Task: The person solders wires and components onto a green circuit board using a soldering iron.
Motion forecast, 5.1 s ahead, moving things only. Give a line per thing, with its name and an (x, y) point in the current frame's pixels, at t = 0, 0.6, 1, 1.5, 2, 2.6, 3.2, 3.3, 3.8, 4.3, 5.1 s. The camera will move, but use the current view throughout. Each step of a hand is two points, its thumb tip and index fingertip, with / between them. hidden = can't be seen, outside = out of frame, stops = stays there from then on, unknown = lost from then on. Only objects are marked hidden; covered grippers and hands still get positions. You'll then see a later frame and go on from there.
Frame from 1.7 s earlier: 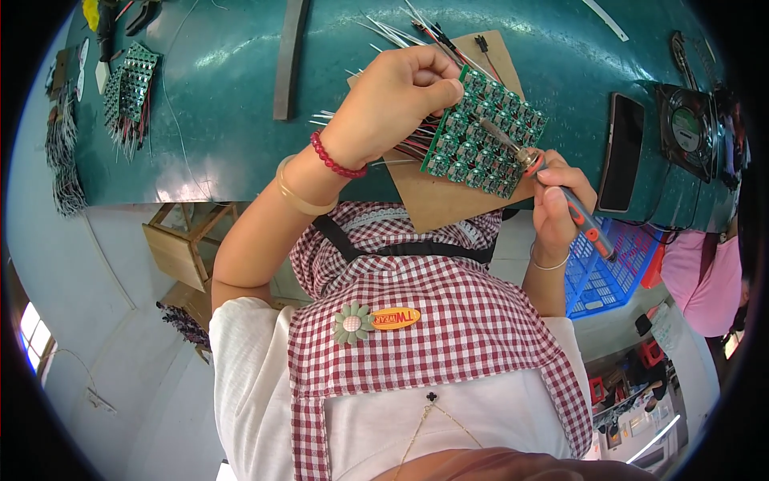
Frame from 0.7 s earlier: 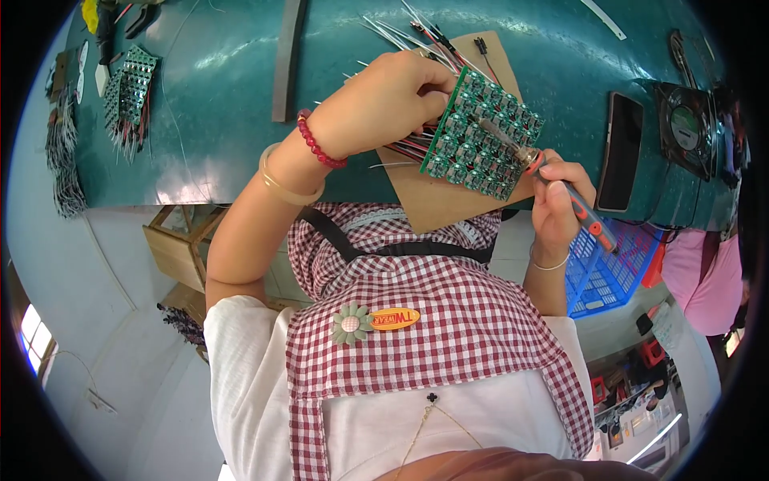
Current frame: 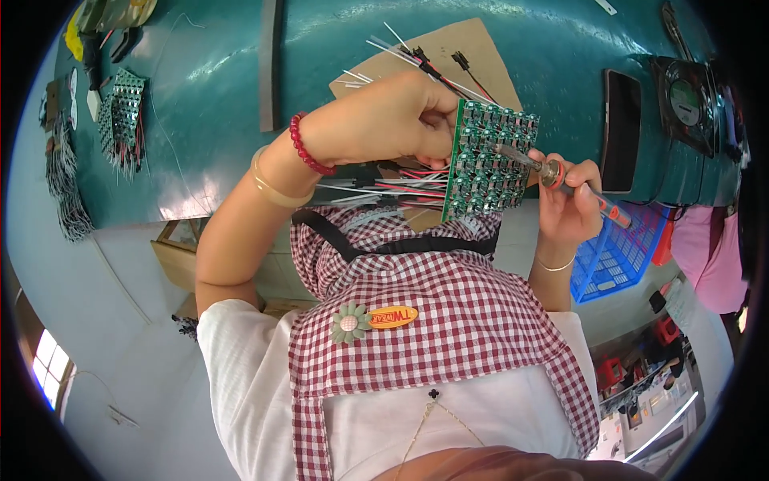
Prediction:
green circuit board with wires: (489, 160) (498, 158) (480, 157) (461, 133) (472, 127) stops
gray and red soldering iron: (567, 183) (577, 191) (578, 192) (555, 109) (571, 105) (570, 160) (553, 165) (552, 166) (551, 168) (550, 167) (558, 164)
left hand: (447, 148)/(439, 147) (464, 143)/(475, 132) (447, 156)/(457, 137) (439, 132)/(432, 135) (451, 124)/(455, 104) (445, 129)/(444, 119) (448, 134)/(457, 113) (446, 134)/(457, 113) (444, 129)/(450, 116) (440, 122)/(448, 107) (439, 122)/(445, 113)
right hand: (584, 184)/(569, 179) (592, 194)/(579, 190) (600, 196)/(592, 191) (568, 136)/(563, 86) (579, 129)/(579, 84) (584, 164)/(570, 144) (564, 171)/(556, 156) (563, 174)/(556, 157) (563, 177)/(555, 159) (561, 176)/(557, 160) (571, 167)/(562, 154)

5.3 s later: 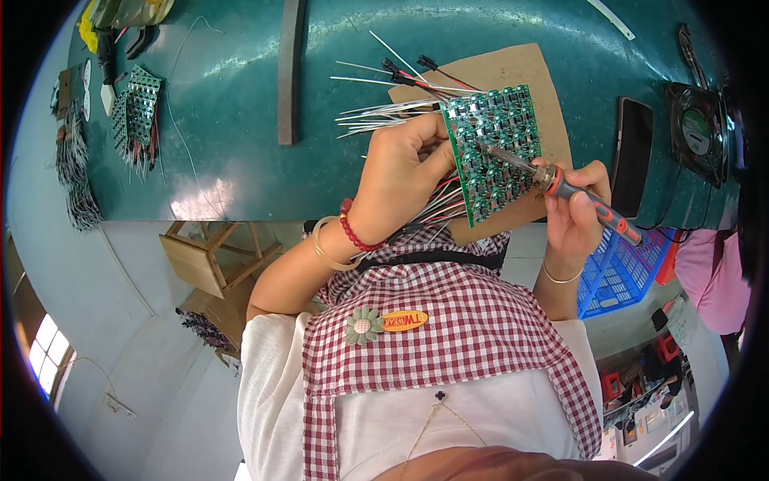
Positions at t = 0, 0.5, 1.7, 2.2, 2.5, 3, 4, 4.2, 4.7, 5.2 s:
green circuit board with wires: (491, 152) (492, 151) (450, 135) stops
gray and red soldering iron: (567, 190) (565, 197) (622, 196) (621, 180) (569, 185) (538, 193) (553, 195) (550, 195) (552, 196) (591, 157)
thin solder wire: (173, 121) (173, 121) hidden hidden (316, 192) (322, 204) (328, 214) (322, 213) (334, 255) (348, 297)
left hand: (461, 143)/(462, 137) (460, 142)/(459, 139) outside (262, 44)/(260, 46) (400, 155)/(393, 154) (398, 166)/(388, 166) (404, 184)/(400, 186) (399, 173)/(392, 174) (386, 163)/(383, 165) outside
right hand: (578, 194)/(571, 180) (579, 205)/(573, 190) (619, 229)/(633, 192) (644, 216)/(630, 169) (576, 191)/(574, 163) (545, 206)/(545, 179) (564, 203)/(562, 183) (561, 207)/(560, 185) (556, 207)/(558, 184) (608, 174)/(601, 143)

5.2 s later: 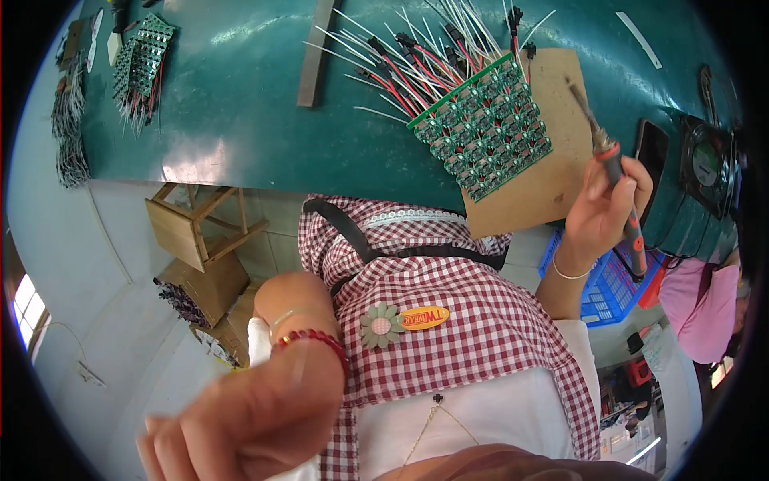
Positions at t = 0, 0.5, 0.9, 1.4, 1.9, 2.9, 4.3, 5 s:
green circuit board with wires: (482, 126) (482, 126) (482, 126) (482, 126) (458, 98) (472, 108) stops
gray and red soldering iron: (614, 168) (608, 181) (585, 189) (629, 193) (572, 176) (542, 176) (540, 184) (525, 177)
thin solder wire: (352, 275) (364, 327) (368, 328) (365, 325) (451, 98) (458, 88) (456, 84) (453, 83)
left hand: outside outside outside outside (424, 97)/(416, 93) (434, 102)/(427, 96) (431, 95)/(425, 88) (431, 92)/(425, 85)
right hand: (628, 186)/(624, 157) (591, 179)/(608, 159) (570, 183)/(589, 164) (620, 189)/(636, 172) (572, 180)/(583, 154) (529, 181)/(543, 156) (526, 188)/(550, 161) (511, 183)/(535, 160)

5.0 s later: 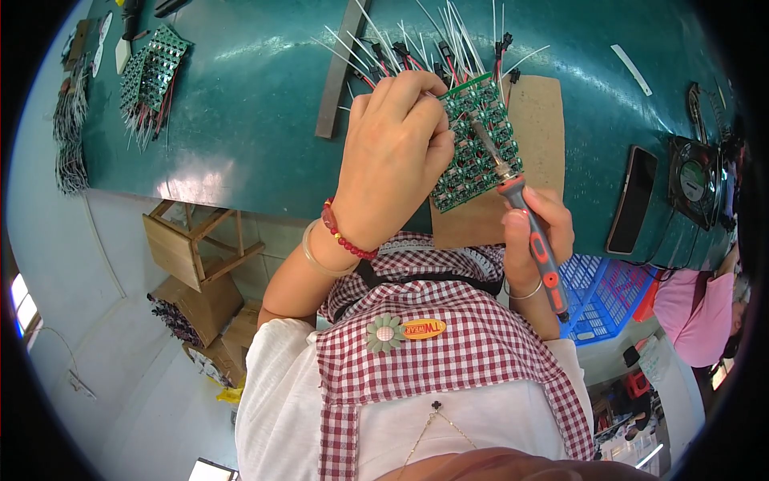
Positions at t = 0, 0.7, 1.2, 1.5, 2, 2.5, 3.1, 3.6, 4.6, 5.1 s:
green circuit board with wires: (472, 142) (456, 136) (456, 136) (456, 136) (477, 137) (278, 39) (159, 77) (142, 89) stops
gray and red soldering iron: (520, 208) (595, 209) (595, 215) (605, 216) (622, 222) (651, 241) (717, 257) (722, 195) (729, 180) (729, 180)
thin solder wire: (457, 121) (325, 88) (246, 81) stops
left hand: (439, 132)/(434, 126) (235, 2)/(245, 15) outside outside (476, 190)/(490, 87) (382, 91)/outside (214, 62)/(172, 48) (153, 103)/(130, 82) (306, 65)/(297, 24) (319, 146)/(273, 82)
right hand: (507, 213)/(530, 192) (594, 210)/(604, 189) (597, 211)/(604, 194) (607, 212)/(615, 196) (625, 214)/(631, 200) (666, 233)/(667, 216) (714, 282)/(719, 262) (727, 187)/(723, 193) outside outside

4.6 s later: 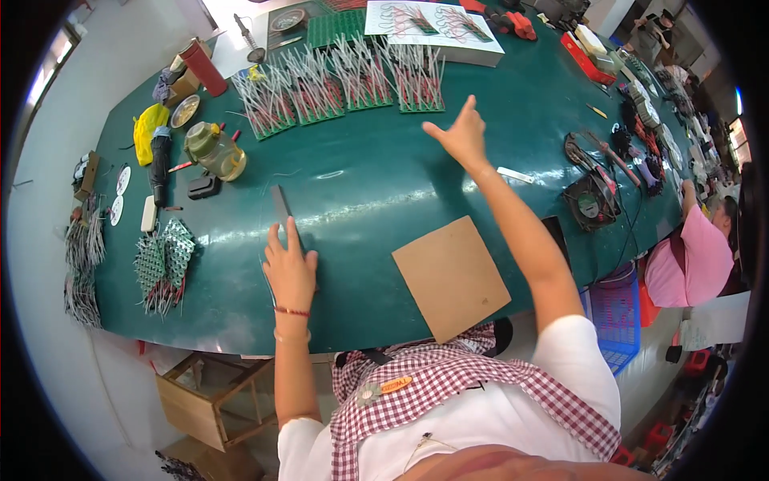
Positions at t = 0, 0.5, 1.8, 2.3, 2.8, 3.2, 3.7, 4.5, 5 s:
brown cardboard sheet: (451, 278) (451, 278) (451, 278) (451, 278) (443, 278) (429, 272) (407, 291) (326, 291) (302, 304)
green circuit board with wires: (421, 90) (415, 87) (348, 249) (340, 254) (331, 257) (314, 264) (333, 267) (313, 258) (332, 256)
left hand: (304, 252)/(294, 225) (326, 299)/(295, 262) (322, 285)/(350, 206) (306, 292)/(334, 213) (287, 286)/(326, 207) (264, 290)/(313, 216) (285, 291)/(332, 222) (317, 287)/(355, 232) (324, 269)/(362, 225)
right hand: (423, 127)/(468, 95) (398, 111)/(441, 80) (364, 291)/(387, 175) unknown

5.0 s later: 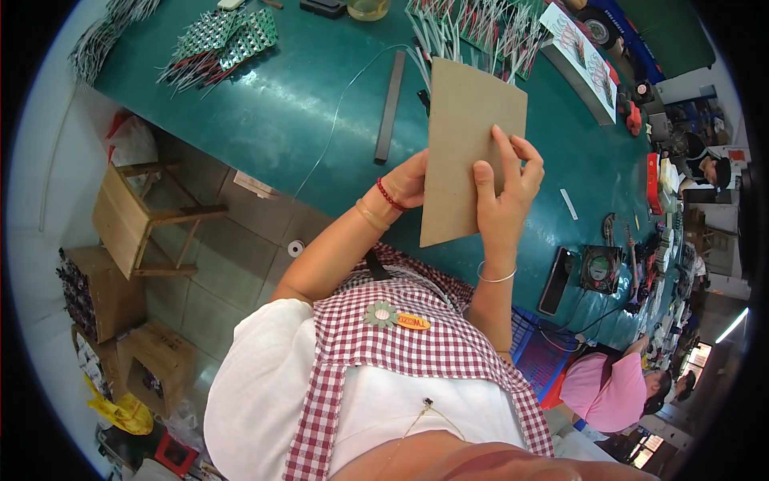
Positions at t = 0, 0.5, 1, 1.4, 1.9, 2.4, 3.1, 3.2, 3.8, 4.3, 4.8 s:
brown cardboard sheet: (472, 147) (480, 153) (483, 188) (463, 198) (455, 199) stops
green circuit board with wires: (450, 140) (465, 152) (484, 164) (477, 187) (464, 189) (461, 189) (443, 194) (443, 192) (464, 189) (462, 187) (461, 183)
long dark gray bar: (389, 106) (389, 106) (389, 106) (389, 106) (389, 106) (389, 106) (395, 107) (395, 106) (486, 132) stops
left hand: (435, 144)/(476, 140) (475, 170)/(482, 130) (508, 191)/(473, 115) (501, 211)/(467, 152) (475, 208)/(454, 159) (476, 210)/(466, 164) (466, 204)/(452, 189) (470, 200)/(456, 184) (470, 214)/(462, 160) (469, 213)/(471, 160) (468, 208)/(474, 156)
right hand: (476, 160)/(496, 133) (483, 157)/(484, 140) (514, 173)/(488, 151) (502, 201)/(484, 190) (477, 190)/(495, 223) (479, 189)/(492, 220) (372, 117)/(389, 127) (376, 114)/(390, 125) (477, 138)/(484, 143) (610, 239)/(603, 231) (633, 266)/(627, 263)

